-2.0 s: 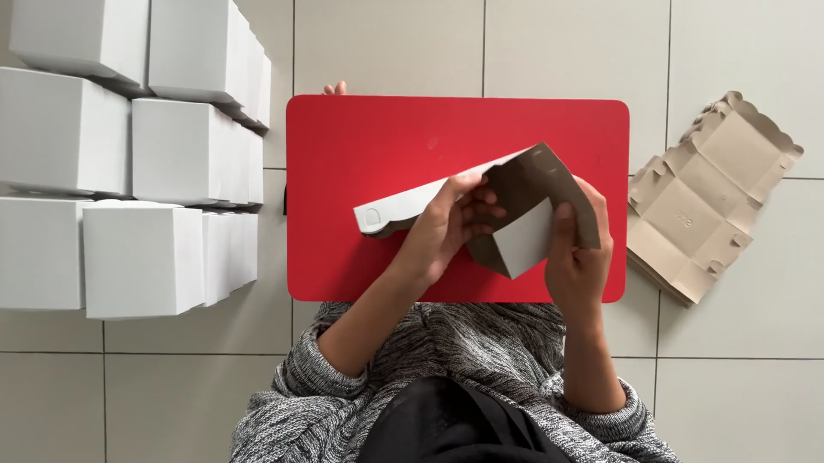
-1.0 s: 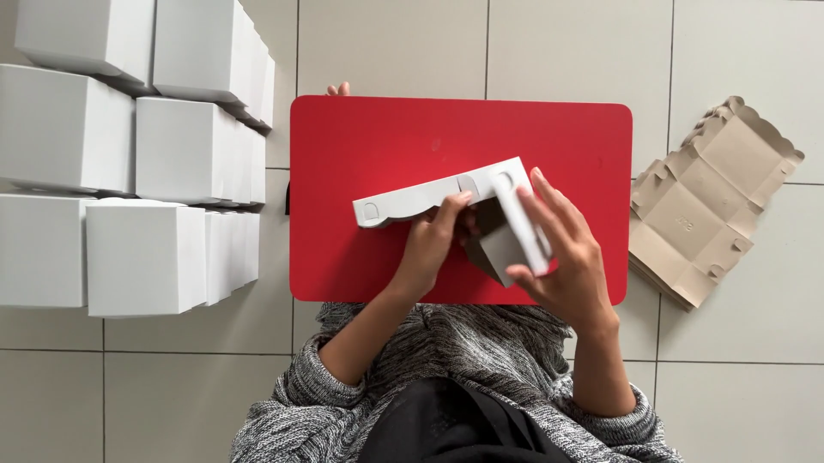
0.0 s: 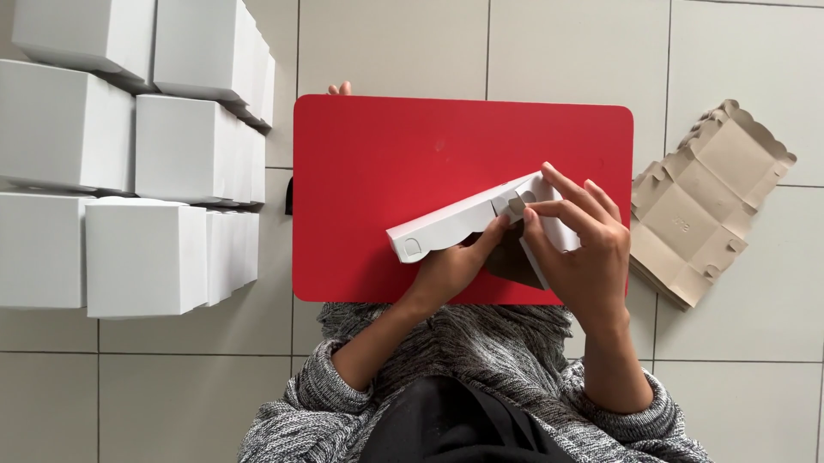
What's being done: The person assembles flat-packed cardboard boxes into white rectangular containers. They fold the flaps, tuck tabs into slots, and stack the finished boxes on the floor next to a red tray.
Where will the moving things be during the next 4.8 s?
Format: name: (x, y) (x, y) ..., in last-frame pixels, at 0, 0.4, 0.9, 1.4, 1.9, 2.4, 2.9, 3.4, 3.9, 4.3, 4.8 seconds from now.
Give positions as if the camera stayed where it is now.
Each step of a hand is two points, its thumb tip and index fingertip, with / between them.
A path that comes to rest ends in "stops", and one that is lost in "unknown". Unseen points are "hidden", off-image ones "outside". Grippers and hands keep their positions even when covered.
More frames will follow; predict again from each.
white cardboard box: (502, 225) (503, 221) (509, 212) (510, 214) (511, 208) (513, 203) (516, 197) (513, 195) (507, 190) (515, 175) (505, 256)
left hand: (528, 211)/(496, 204) (513, 225)/(493, 207) (520, 243)/(538, 250) (511, 250)/(522, 259) (510, 237)/(516, 246) (516, 227)/(518, 221) (515, 226)/(518, 234) (513, 224)/(519, 230) (512, 215)/(515, 241) (504, 231)/(519, 210) (372, 202)/(419, 174)
right hand: (527, 213)/(529, 214) (512, 214)/(506, 205) (517, 207)/(536, 173) (505, 216)/(527, 180) (523, 243)/(550, 214) (559, 234)/(563, 237) (555, 230)/(558, 234) (543, 228)/(549, 239) (533, 230)/(536, 230) (538, 228)/(550, 201) (602, 205)/(586, 215)

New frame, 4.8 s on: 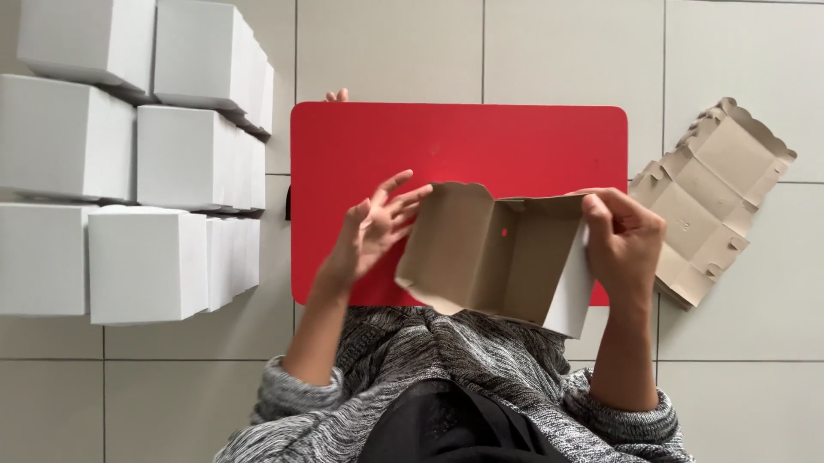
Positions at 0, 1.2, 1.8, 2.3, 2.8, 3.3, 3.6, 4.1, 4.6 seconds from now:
white cardboard box: (500, 255) (481, 211) (468, 188) (447, 190) (361, 141) (206, 124) (207, 130) (122, 148) (122, 148)
left hand: (364, 203)/(412, 175) (457, 209)/(470, 170) (490, 224)/(438, 125) (472, 236)/(456, 158) (329, 224)/(284, 192) (225, 198)/(136, 203) (229, 197)/(142, 192) (363, 226)/(308, 181) (565, 291)/(583, 250)
right hand: (594, 202)/(578, 213) (524, 276)/(494, 242) (494, 270)/(527, 171) (484, 201)/(486, 177) (364, 135)/(366, 127) (188, 101)/(184, 88) (188, 106)/(181, 91) (249, 115)/(244, 90) (673, 221)/(699, 210)

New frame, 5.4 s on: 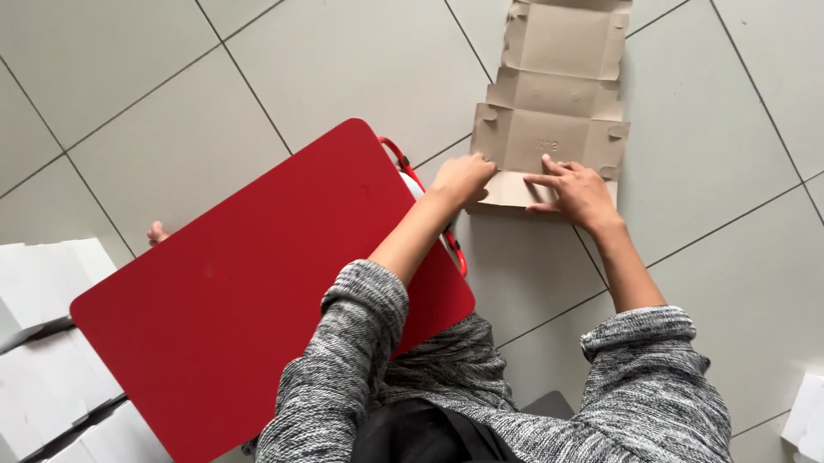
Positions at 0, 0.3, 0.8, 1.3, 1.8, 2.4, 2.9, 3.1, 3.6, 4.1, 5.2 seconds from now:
fold-up cardboard box blank, brown inside: (556, 109) (552, 101) (555, 96) (520, 91) (198, 327) (225, 283) (227, 282) (238, 281) (222, 323) (258, 285) (266, 286)
left hand: (482, 193)/(487, 175) (485, 167)/(485, 169) (494, 194)/(501, 194) (363, 34)/(418, 23) (61, 299)/(81, 269) (295, 388)/(257, 338) (301, 396)/(253, 350) (292, 409)/(248, 364) (222, 430)/(223, 418) (267, 320)/(234, 288) (266, 294)/(221, 260)
right hand: (532, 207)/(526, 180) (538, 176)/(533, 176) (600, 114)/(602, 121) (626, 303)/(596, 218) (230, 413)/(274, 381) (282, 327)/(264, 296) (307, 349)/(283, 289) (345, 368)/(308, 313) (346, 343)/(333, 339) (291, 303)/(261, 275) (261, 273)/(236, 246)

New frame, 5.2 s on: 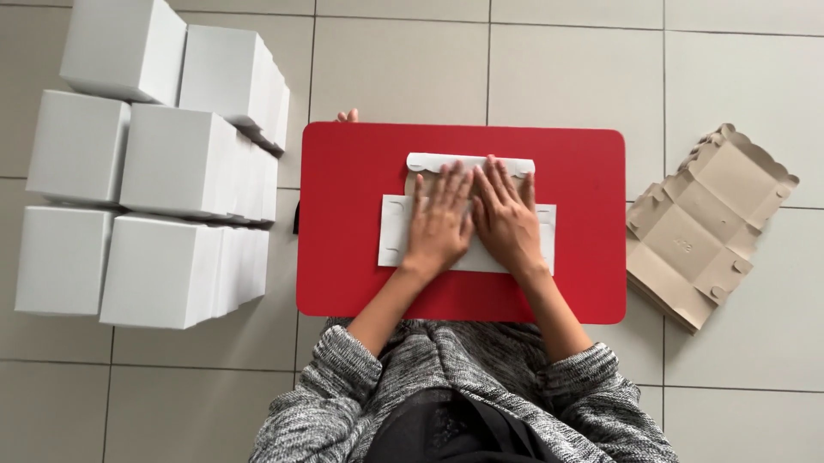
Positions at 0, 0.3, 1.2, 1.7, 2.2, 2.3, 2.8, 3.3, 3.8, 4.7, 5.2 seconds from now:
fold-up cardboard box blank, brown inside: (469, 212) (469, 216) (470, 214) (479, 216) (467, 186) (463, 186) (452, 188) stops
left hand: (468, 218)/(469, 170) (472, 208)/(470, 165) (462, 187)/(450, 149) (445, 170)/(458, 158) (514, 224)/(506, 202) (539, 242)/(519, 208) (522, 236)/(526, 233) (516, 245)/(536, 231) (516, 251)/(538, 235) (514, 239)/(523, 221) (521, 209)/(526, 205)
right hand: (478, 200)/(481, 169) (486, 197)/(489, 166) (495, 194)/(497, 163) (534, 200)/(545, 183) (550, 217)/(557, 220) (546, 221)/(548, 225) (542, 239)/(552, 248) (532, 235)/(543, 249) (537, 238)/(548, 251) (532, 244)/(537, 242) (543, 226)/(560, 218)

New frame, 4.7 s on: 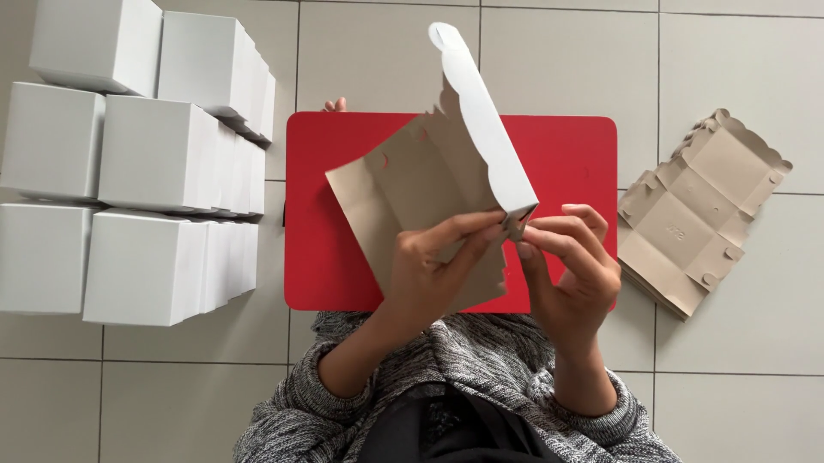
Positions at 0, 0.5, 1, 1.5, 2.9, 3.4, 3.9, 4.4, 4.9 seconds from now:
fold-up cardboard box blank, brown inside: (435, 184) (435, 185) (506, 190) (478, 210) (459, 183) (452, 183) (446, 179) (432, 183) (431, 179)
left hand: (496, 233)/(506, 215) (503, 203)/(508, 198) (380, 237)/(390, 163) (501, 256)/(494, 233) (454, 264)/(453, 230) (458, 256)/(469, 233) (470, 245)/(477, 235) (480, 248)/(473, 255) (465, 229)/(460, 228)
right hand: (516, 238)/(521, 236) (527, 219)/(544, 211) (602, 178)/(616, 184) (528, 248)/(533, 252) (473, 276)/(467, 247) (583, 166)/(598, 143) (518, 223)/(551, 167) (468, 261)/(479, 228) (501, 246)/(509, 253)

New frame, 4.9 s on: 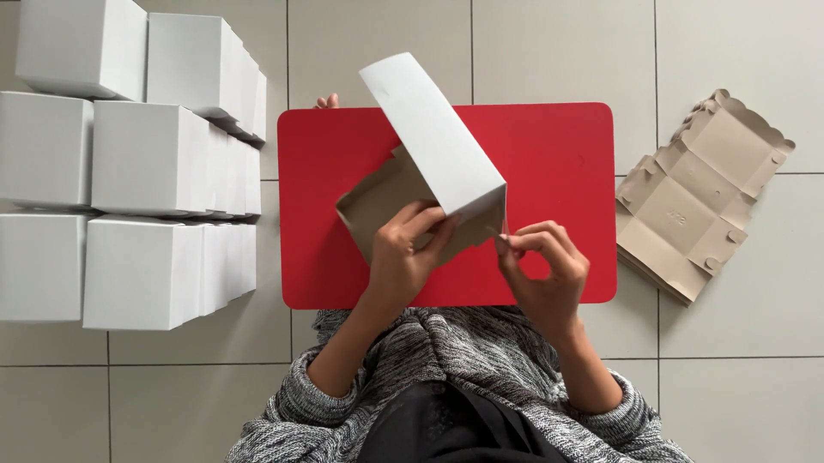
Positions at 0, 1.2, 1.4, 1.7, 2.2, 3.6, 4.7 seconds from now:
fold-up cardboard box blank, brown inside: (425, 174) (426, 175) (426, 165) (420, 163) (397, 171) (465, 208) (453, 204)
left hand: (461, 223)/(455, 222) (461, 262)/(481, 208) (460, 242)/(463, 196) (453, 220)/(455, 216) (451, 212)/(458, 206) (463, 285)/(491, 235) (424, 146)/(461, 175)
right hand: (498, 238)/(506, 245) (470, 223)/(497, 215) (483, 213)/(498, 212) (476, 221)/(480, 220) (474, 220)/(473, 220) (598, 221)/(530, 159) (511, 217)/(510, 168)

